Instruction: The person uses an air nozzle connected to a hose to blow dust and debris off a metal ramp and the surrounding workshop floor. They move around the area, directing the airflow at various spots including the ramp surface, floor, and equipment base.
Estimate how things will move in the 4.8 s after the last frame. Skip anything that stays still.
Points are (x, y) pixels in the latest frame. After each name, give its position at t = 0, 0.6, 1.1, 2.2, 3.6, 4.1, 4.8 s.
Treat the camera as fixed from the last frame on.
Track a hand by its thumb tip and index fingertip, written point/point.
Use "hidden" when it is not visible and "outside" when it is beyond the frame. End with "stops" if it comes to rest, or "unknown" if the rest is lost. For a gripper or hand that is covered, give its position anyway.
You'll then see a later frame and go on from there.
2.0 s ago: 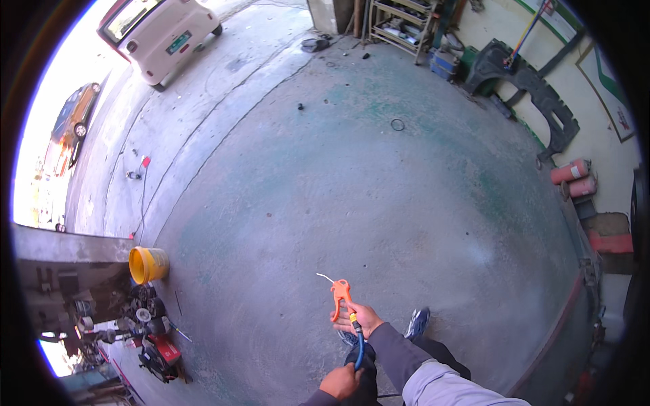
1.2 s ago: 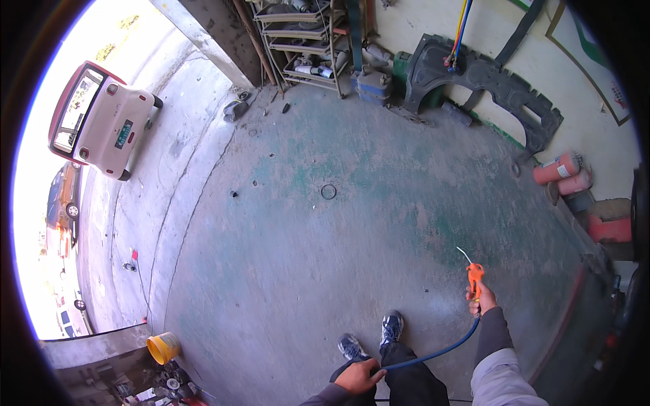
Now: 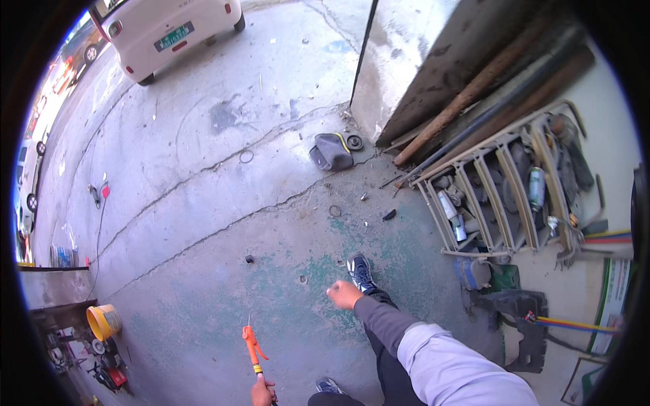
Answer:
orange air blow gun: (251, 343) (305, 339) (303, 342) (277, 327) (293, 318) (308, 301) (307, 304)
blue air hose: (273, 402) hidden hidden hidden (322, 376) hidden hidden
gray cloth with yellow trim: (331, 151) (330, 151) (335, 149) (437, 226) (571, 147) stops
small silver metal part: (364, 197) (364, 197) (364, 197) (364, 197) (364, 197) (366, 200) (357, 133)
left hand: (260, 373)/(272, 384) (315, 366)/(328, 374) (311, 370)/(323, 380) (286, 371)/(286, 369) (299, 351)/(311, 363) (314, 328)/(324, 338) (312, 331)/(323, 340)
right hand: (326, 291)/(332, 288) (340, 168)/(338, 165) (340, 154)/(342, 153) (455, 241)/(466, 238) (379, 208)/(384, 203) (366, 196)/(375, 192) (359, 136)/(361, 132)

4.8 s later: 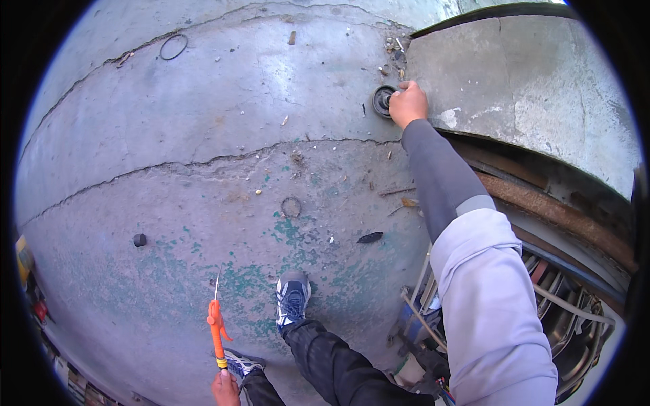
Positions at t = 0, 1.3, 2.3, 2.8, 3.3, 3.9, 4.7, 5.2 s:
orange air blow gun: (215, 323) (211, 326) (215, 327) (207, 327) (200, 325) (225, 348) (308, 380) (376, 378)
blue air hose: hidden (242, 385) (245, 386) (243, 390) (229, 395) (244, 401) outside (309, 402)
round black metal pulley: (385, 101) (385, 101) (385, 101) (381, 123) (394, 298) (471, 248) stops
small silver metal part: (400, 87) (421, 168) hidden hidden hidden hidden hidden hidden
left hand: (220, 370)/(232, 381) (225, 380)/(227, 381) (230, 381)/(231, 382) (212, 374)/(224, 385) (203, 373)/(212, 383) (213, 387)/(216, 394) outside outside
right hand: (398, 92)/(403, 86) (411, 169)/(415, 170) (385, 144)/(400, 133) (368, 136)/(386, 131) (397, 295)/(390, 293) (347, 340)/(338, 335) (309, 385)/(295, 373) (382, 377)/(368, 374)

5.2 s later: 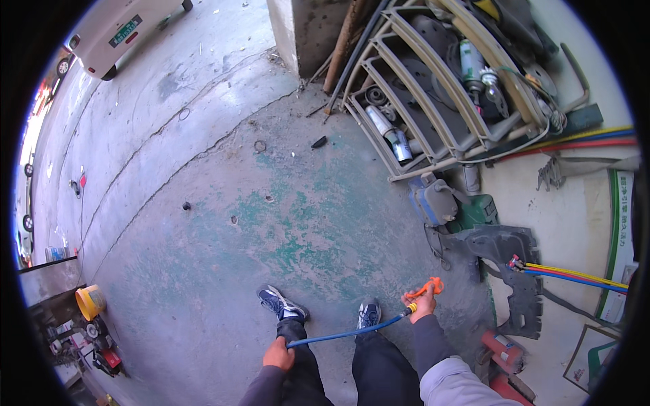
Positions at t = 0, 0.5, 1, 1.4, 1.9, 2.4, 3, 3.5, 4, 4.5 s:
orange air blow gun: (428, 290) (450, 310) (464, 327) (451, 324) (486, 254) (482, 249) (482, 236) (443, 257) (477, 234) (501, 244)
blue air hose: (347, 334) (398, 360) (408, 382) (415, 385) (430, 333) (426, 325) (425, 323) (411, 332) (426, 322) (432, 328)
left hand: (293, 345)/(284, 346) (357, 339)/(345, 338) (375, 393)/(365, 385) (384, 393)/(378, 386) (378, 344)/(371, 341) (375, 334)/(367, 329) (378, 335)/(370, 330) (374, 336)/(368, 327) (377, 333)/(369, 326) (382, 333)/(376, 325)
right hand: (433, 284)/(417, 289) (452, 305)/(441, 313) (468, 325)/(456, 327) (456, 322)/(445, 329) (485, 254)/(476, 264) (482, 248)/(471, 256) (480, 238)/(472, 245) (445, 255)/(439, 263) (479, 235)/(471, 242) (496, 248)/(487, 255)

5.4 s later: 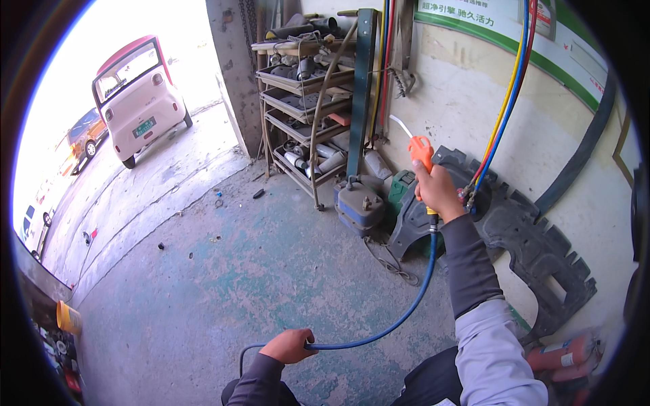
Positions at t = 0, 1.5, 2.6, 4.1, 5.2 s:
orange air blow gun: (421, 154) (418, 194) (396, 263) (265, 324) (349, 239)
blue air hose: (391, 329) (385, 339) (358, 384) (267, 388) (339, 344)
left hand: (317, 352)/(311, 343) (311, 349)/(310, 337) (307, 354)/(310, 338) (245, 378)/(245, 362) (261, 361)/(253, 357)
right hand: (411, 166)/(416, 188) (410, 191)/(410, 210) (393, 258)/(391, 274) (261, 323)/(265, 338) (345, 241)/(359, 252)

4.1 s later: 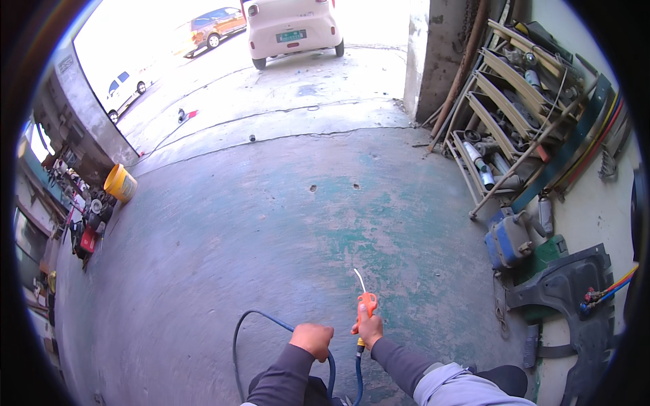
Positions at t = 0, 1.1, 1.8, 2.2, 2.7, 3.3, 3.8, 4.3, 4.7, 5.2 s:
orange air blow gun: (367, 307) (499, 273) (567, 235) (568, 237) (560, 240) (557, 251) (548, 263) (548, 251) (550, 256) (563, 237)
blue air hose: (332, 374) (443, 371) (498, 342) (498, 342) (498, 344) (499, 354) (496, 364) (496, 362) (494, 361) (499, 356)
left hand: (319, 357)/(326, 339) (360, 357)/(349, 345) (407, 331)/(392, 330) (406, 334)/(391, 333) (414, 338)/(398, 336) (418, 336)/(404, 334) (423, 335)/(407, 332) stops
right hand: (364, 303)/(356, 319) (495, 272)/(499, 290) (571, 226)/(561, 242) (570, 227)/(560, 240) (567, 229)/(557, 241) (561, 242)/(553, 255) (550, 254)/(543, 268) (549, 247)/(542, 261) (551, 251)/(543, 265) (562, 231)/(554, 247)

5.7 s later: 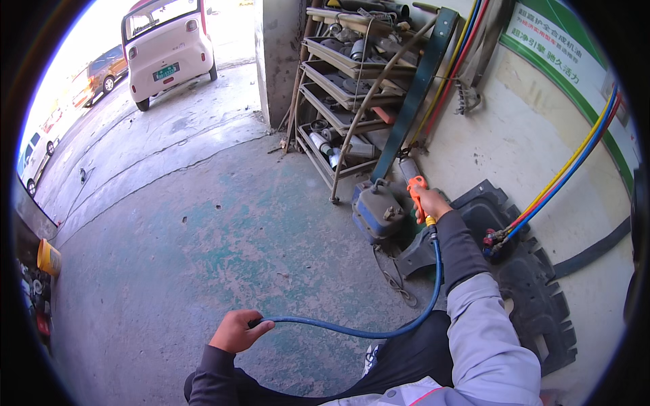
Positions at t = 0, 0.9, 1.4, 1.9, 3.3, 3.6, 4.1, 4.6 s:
orange air blow gun: (417, 191) (403, 196) (394, 202) (405, 198) (429, 196) (427, 199) (412, 198) (405, 196)
right hand: (418, 181)/(416, 199) (401, 188)/(399, 204) (391, 196)/(390, 213) (402, 191)/(398, 207) (426, 187)/(423, 200) (423, 191)/(418, 204) (409, 192)/(406, 205) (401, 191)/(400, 206)

